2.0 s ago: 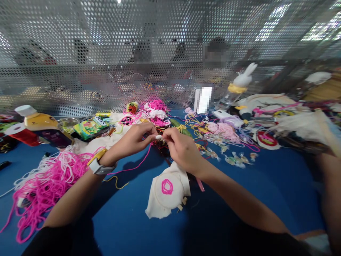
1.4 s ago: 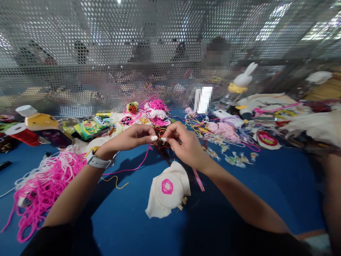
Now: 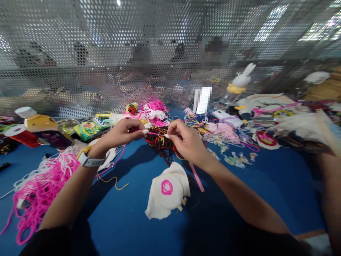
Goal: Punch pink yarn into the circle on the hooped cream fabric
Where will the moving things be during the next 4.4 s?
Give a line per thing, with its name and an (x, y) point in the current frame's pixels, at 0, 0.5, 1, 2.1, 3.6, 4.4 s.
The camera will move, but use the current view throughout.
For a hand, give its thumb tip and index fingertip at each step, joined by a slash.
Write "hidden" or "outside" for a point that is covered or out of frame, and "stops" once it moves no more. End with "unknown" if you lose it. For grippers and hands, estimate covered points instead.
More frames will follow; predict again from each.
pink yarn strand: (155, 134) (147, 149) (146, 150) (160, 130) (154, 143) (149, 147)
left hand: (148, 132)/(143, 137) (145, 135)/(147, 129) (163, 142)/(161, 141) (157, 133)/(155, 142) (154, 133)/(156, 133) (153, 127)/(152, 130)
right hand: (172, 135)/(170, 135) (169, 137)/(167, 135) (168, 138)/(167, 136) (173, 131)/(171, 130) (164, 139)/(166, 136) (165, 143)/(153, 145)

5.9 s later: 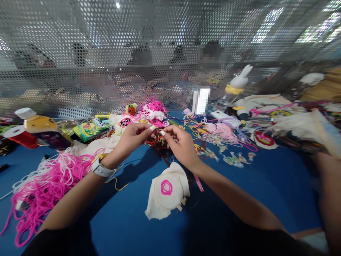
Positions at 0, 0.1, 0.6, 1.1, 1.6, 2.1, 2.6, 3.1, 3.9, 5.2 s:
pink yarn strand: (157, 132) (156, 130) (158, 129) (161, 134) (162, 133) (162, 134) (164, 133) (160, 130) (157, 127) (174, 150)
left hand: (157, 129)/(156, 137) (154, 125)/(154, 134) (155, 127)/(156, 131) (164, 134)/(162, 137) (162, 139)/(158, 148) (159, 141)/(157, 146) (163, 144)/(162, 147) (152, 136)/(151, 139) (143, 128)/(141, 132) (158, 153)/(157, 158)
right hand: (164, 134)/(162, 134) (165, 134)/(162, 134) (167, 135)/(163, 135) (167, 136)/(163, 137) (172, 132)/(167, 127) (166, 132)/(163, 132) (169, 127)/(167, 131) (170, 125)/(170, 131) (174, 121)/(172, 131) (214, 104)/(210, 105)

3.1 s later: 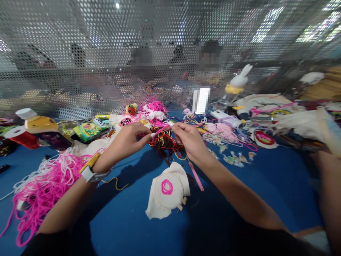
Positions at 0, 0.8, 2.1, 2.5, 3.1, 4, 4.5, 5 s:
pink yarn strand: (160, 130) (157, 127) (174, 149) (156, 143) (147, 143) (132, 116) (142, 149) (140, 151)
left hand: (152, 135)/(151, 139) (143, 128)/(141, 132) (158, 153)/(157, 158) (145, 137)/(144, 141) (134, 122)/(129, 131) (110, 104)/(110, 114) (137, 133)/(143, 131) (137, 129)/(143, 126)
right hand: (171, 125)/(170, 131) (174, 121)/(172, 131) (213, 104)/(210, 105) (310, 74)/(277, 72) (143, 119)/(149, 130) (153, 120)/(149, 128) (145, 136)/(142, 143) (139, 135)/(141, 143)

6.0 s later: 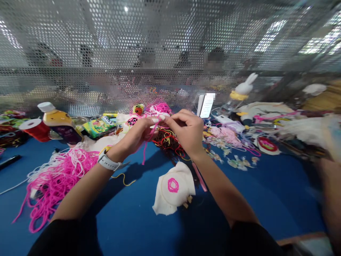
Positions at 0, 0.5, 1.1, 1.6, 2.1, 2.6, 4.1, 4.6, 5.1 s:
pink yarn strand: (148, 139) (159, 112) (163, 116) (156, 114) (156, 117) (142, 134) (137, 143) (147, 158) (149, 175)
left hand: (159, 122)/(167, 127) (154, 114)/(152, 127) (161, 119)/(165, 126) (146, 108)/(150, 116) (147, 117)/(149, 125) (152, 116)/(153, 118) (144, 126)/(149, 124) (163, 182)/(167, 170) (134, 191)/(146, 188)
right hand: (164, 117)/(165, 124) (174, 113)/(167, 111) (169, 114)/(166, 116) (172, 113)/(168, 115) (171, 117)/(170, 117) (167, 119)/(166, 121) (177, 140)/(174, 143) (162, 156)/(163, 159) (158, 176)/(159, 179)

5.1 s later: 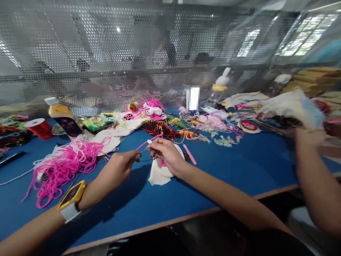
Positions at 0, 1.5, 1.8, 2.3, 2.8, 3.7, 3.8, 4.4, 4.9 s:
pink yarn strand: (142, 146) (140, 158) (147, 158) (148, 143) (148, 142) (148, 146) (148, 145) (147, 156) (146, 157)
pink punch needle pen: (190, 154) (190, 154) (191, 157) (182, 126) (169, 128) (165, 130) (162, 131) (154, 136) (154, 137)
left hand: (130, 160)/(141, 160) (121, 165)/(133, 163) (120, 159)/(124, 161) (137, 143)/(136, 143) (138, 147)/(139, 147) (141, 150)/(141, 151) (141, 151)/(142, 151) (143, 152)/(140, 152) (137, 154)/(141, 152)
right hand: (149, 144)/(150, 148) (151, 145)/(156, 151) (171, 149)/(175, 148) (182, 121)/(180, 122) (176, 121)/(172, 121) (172, 124)/(170, 124) (170, 126)/(167, 125) (159, 132)/(156, 131) (158, 133)/(155, 134)

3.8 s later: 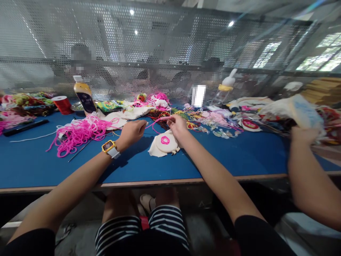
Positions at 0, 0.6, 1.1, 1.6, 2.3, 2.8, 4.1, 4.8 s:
pink yarn strand: (151, 124) (149, 133) (148, 134) (147, 133) (146, 127) (145, 126) stops
pink punch needle pen: (166, 118) (157, 119) stops
left hand: (145, 126)/(146, 128) (147, 129)/(144, 130) (141, 130)/(145, 130) (142, 128)/(143, 130) (146, 125)/(145, 121) (140, 122)/(141, 124) (142, 122)/(139, 124) (139, 122)/(141, 123)
right hand: (173, 111)/(170, 112) (162, 113)/(160, 113) (161, 114)/(159, 115) (157, 121)/(160, 118) (159, 115)/(161, 118) (160, 115)/(163, 118) (159, 118)/(162, 117) (159, 118)/(161, 116)

